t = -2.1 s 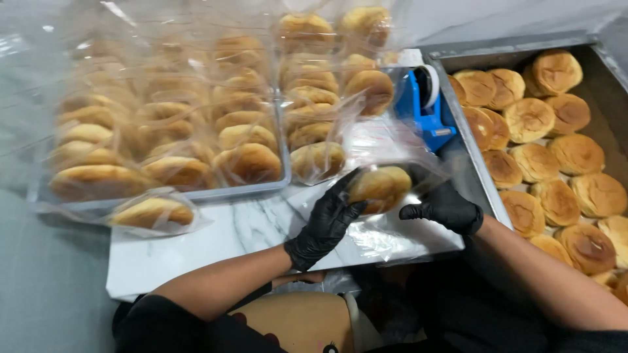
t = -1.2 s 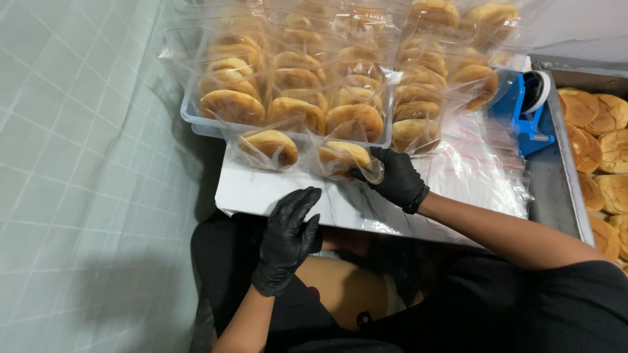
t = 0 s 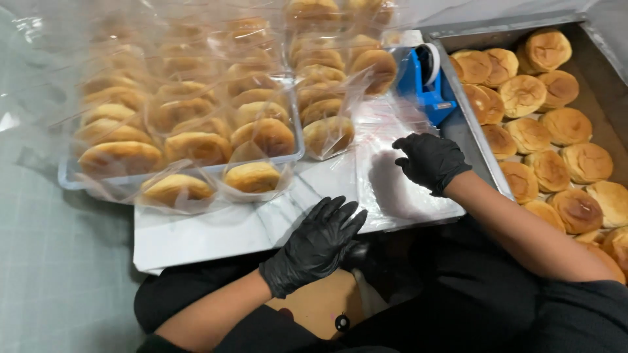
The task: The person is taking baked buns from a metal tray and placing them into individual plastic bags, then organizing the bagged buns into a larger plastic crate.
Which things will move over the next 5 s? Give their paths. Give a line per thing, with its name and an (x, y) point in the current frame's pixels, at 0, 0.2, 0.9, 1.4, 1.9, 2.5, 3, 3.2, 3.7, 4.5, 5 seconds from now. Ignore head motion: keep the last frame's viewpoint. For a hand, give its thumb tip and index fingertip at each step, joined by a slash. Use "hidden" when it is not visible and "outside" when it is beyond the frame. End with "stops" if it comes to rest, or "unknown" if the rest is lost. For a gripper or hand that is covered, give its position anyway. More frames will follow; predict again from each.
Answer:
empty clear plastic bag: (397, 172) (397, 172) (397, 172) (403, 178) (398, 175) (397, 183) (390, 185) (393, 185) (409, 194) (403, 184) (406, 183)
left hand: (357, 241)/(368, 216) (391, 223)/(401, 189) (390, 214)/(406, 201) (396, 200)/(407, 190) (402, 185)/(371, 122) (375, 161)/(374, 155) (372, 156)/(364, 156) (372, 158)/(361, 161) (371, 150)/(383, 144) (375, 159)/(378, 149) (392, 167)/(398, 165)
right hand: (398, 164)/(398, 146) (404, 162)/(404, 119) (395, 151)/(380, 132) (401, 146)/(402, 138) (402, 147)/(409, 149) (399, 144)/(401, 141) (397, 150)/(401, 124) (399, 162)/(393, 153) (415, 158)/(422, 153) (418, 140)/(411, 140) (413, 148)/(412, 155)

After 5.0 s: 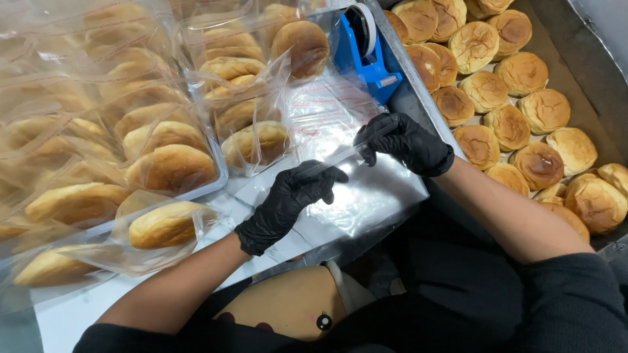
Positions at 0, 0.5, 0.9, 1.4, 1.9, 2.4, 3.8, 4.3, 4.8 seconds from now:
empty clear plastic bag: (361, 186) (361, 190) (364, 187) (354, 193) (351, 184) (358, 181) (364, 197) (357, 197) (359, 200)
golden bun with pale spot: (423, 68) (423, 68) (423, 68) (423, 68) (423, 68) (423, 68) (474, 39) (380, 105) (352, 134)
left hand: (337, 180)/(345, 174) (333, 175)/(329, 185) (314, 165)/(325, 194) (314, 174)/(313, 173) (311, 158)/(324, 181) (314, 167)/(327, 173) (328, 180)/(338, 178) (324, 185)/(334, 186) (328, 178)/(332, 196)
right hand: (360, 149)/(362, 155) (366, 158)/(362, 154) (360, 138)/(358, 139) (360, 168)/(356, 162) (365, 129)/(367, 144) (373, 120)/(365, 110) (493, 37)/(487, 40) (385, 118)/(395, 51) (360, 128)/(361, 86)

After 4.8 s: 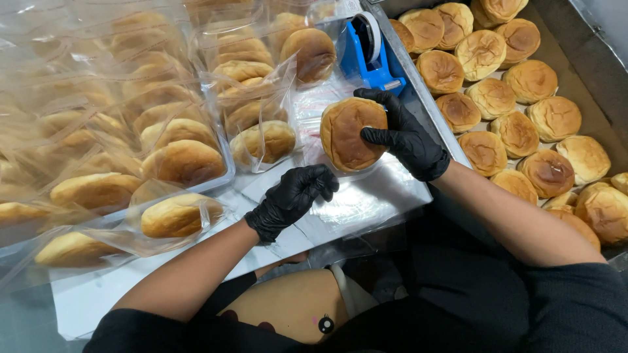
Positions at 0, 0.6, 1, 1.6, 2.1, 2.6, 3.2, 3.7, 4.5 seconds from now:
empty clear plastic bag: (358, 198) (359, 201) (357, 198) (349, 202) (337, 199) (325, 222) (322, 228) (322, 229) (326, 232)
golden bun with pale spot: (353, 134) (354, 140) (343, 141) (343, 158) (343, 154) (335, 168) (337, 169) stops
left hand: (329, 175)/(333, 194) (331, 178)/(336, 192) (328, 177)/(327, 190) (327, 178)/(320, 194) (323, 170)/(320, 157) (330, 190)/(326, 166) (327, 190)/(328, 167) (325, 190)/(327, 167) (330, 195)/(329, 171)
right hand: (361, 128)/(363, 89) (365, 133)/(361, 94) (355, 148)/(355, 105) (359, 178)/(366, 133) (350, 177)/(367, 137) (355, 184)/(357, 149) (357, 183)/(360, 147) (356, 183)/(361, 148) (351, 185)/(363, 153)

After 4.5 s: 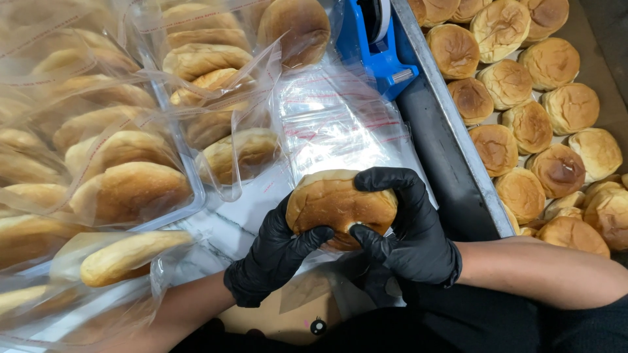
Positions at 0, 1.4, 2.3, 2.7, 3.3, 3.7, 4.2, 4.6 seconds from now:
empty clear plastic bag: (324, 275) (327, 276) (327, 274) (324, 273) (322, 273) (323, 271) (328, 262) (335, 251)
golden bun with pale spot: (341, 208) (338, 201) (339, 202) (338, 210) (335, 224) (334, 221) (331, 205) (326, 191)
left hand: (328, 229)/(325, 194) (326, 218)/(331, 192) (325, 220)/(327, 191) (324, 230)/(325, 203) (326, 238)/(323, 207) (327, 238)/(328, 215) (323, 223)/(326, 202) (335, 205)/(331, 187)
right hand: (357, 227)/(372, 186) (362, 211)/(359, 170) (360, 217)/(360, 175) (354, 236)/(362, 192) (350, 254)/(355, 214) (351, 254)/(351, 209) (354, 221)/(346, 184) (341, 191)/(336, 141)

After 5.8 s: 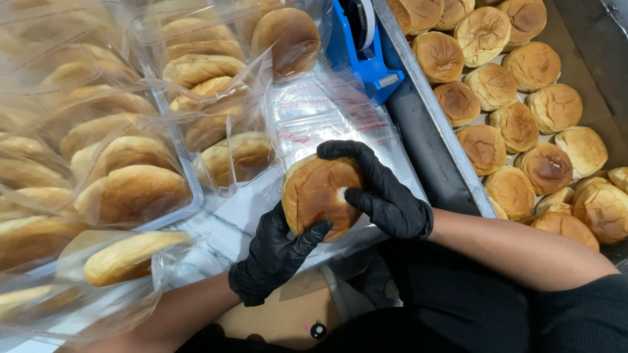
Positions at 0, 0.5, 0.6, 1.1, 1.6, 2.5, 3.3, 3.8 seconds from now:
empty clear plastic bag: (329, 255) (333, 243) (334, 243) (337, 245) (337, 245) (334, 249) (335, 252) (335, 238)
golden bun with pale spot: (323, 196) (313, 185) (312, 186) (311, 188) (312, 191) (311, 189) (320, 195) (323, 185)
left hand: (324, 223)/(320, 192) (328, 209)/(313, 180) (328, 210)/(314, 181) (321, 206)/(310, 181) (327, 213)/(311, 183) (312, 197)/(309, 182) (317, 204)/(312, 192) (321, 194)/(302, 166)
right hand: (348, 190)/(328, 152) (332, 180)/(334, 159) (331, 178)/(332, 160) (337, 168)/(331, 156) (326, 182)/(332, 160) (337, 171)/(335, 158) (338, 186)/(329, 141) (326, 192)/(322, 137)

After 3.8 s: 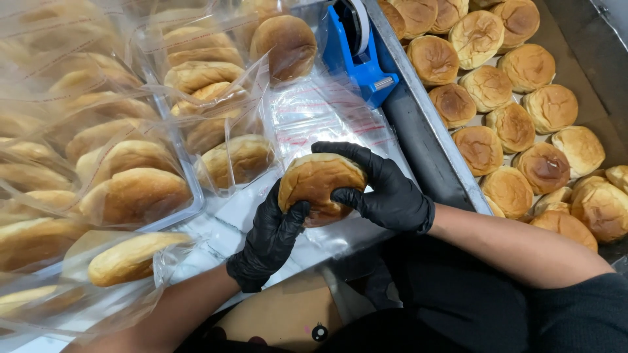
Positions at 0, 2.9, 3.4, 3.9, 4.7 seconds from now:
empty clear plastic bag: (334, 240) hidden hidden (343, 288) (342, 179)
golden bun with pale spot: (322, 188) (439, 57) (468, 37) (437, 58) (437, 58)
right hand: (324, 195)/(319, 142) (449, 56)/(452, 23) (488, 36)/(485, 5) (442, 41)/(440, 16) (353, 130)/(338, 107)

